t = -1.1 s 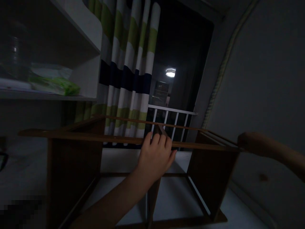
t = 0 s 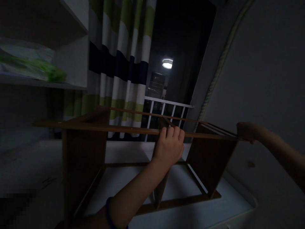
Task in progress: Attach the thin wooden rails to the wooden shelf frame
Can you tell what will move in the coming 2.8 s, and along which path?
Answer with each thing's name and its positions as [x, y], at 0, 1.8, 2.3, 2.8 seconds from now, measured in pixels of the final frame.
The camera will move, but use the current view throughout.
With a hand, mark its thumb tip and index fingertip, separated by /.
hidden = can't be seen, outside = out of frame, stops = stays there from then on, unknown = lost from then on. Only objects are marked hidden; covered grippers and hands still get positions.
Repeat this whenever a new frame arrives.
left hand: [181, 140]/[180, 133] [189, 135]/[186, 135] stops

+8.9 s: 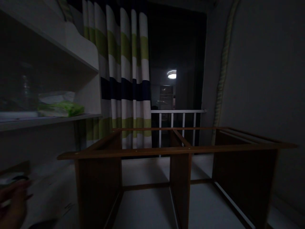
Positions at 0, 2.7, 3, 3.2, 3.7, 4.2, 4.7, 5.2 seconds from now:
small dark screw: hidden hidden [218, 204] [201, 141] [192, 144] [190, 144] [187, 141] [189, 144]

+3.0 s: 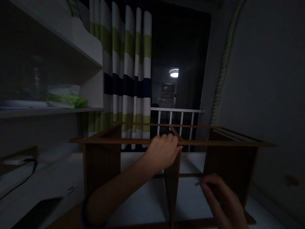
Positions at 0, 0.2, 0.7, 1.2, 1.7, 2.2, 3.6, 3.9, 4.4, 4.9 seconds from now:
small metal hex key: hidden hidden hidden hidden hidden hidden [176, 135] [178, 131] [191, 135] [191, 140]
small dark screw: [198, 184] [190, 135] [183, 137] [181, 137] [179, 135] [181, 137] hidden hidden hidden hidden
left hand: [180, 147]/[174, 145] [183, 149]/[175, 144] [184, 153]/[175, 144] [185, 153]/[176, 143] [185, 153]/[176, 143] [185, 153]/[176, 143] [184, 158]/[176, 139] [183, 157]/[176, 139] [179, 157]/[176, 139] [177, 156]/[176, 140]
right hand: [203, 178]/[200, 174] [193, 139]/[191, 138] [186, 137]/[184, 137] [183, 135]/[181, 137] [182, 135]/[180, 137] [184, 135]/[183, 137] [174, 136]/[184, 137] [177, 132]/[176, 128] [191, 129]/[192, 134] [201, 138]/[197, 143]

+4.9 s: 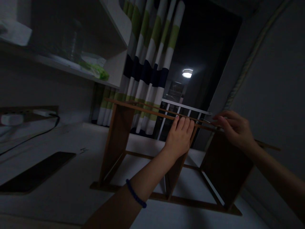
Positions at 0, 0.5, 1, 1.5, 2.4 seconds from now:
small metal hex key: [208, 122] [204, 121] [191, 117] [196, 116] [192, 119]
right hand: [219, 119]/[212, 126] [212, 125]/[208, 128] [191, 119]/[190, 120] [197, 110]/[198, 120] [200, 108]/[192, 119]

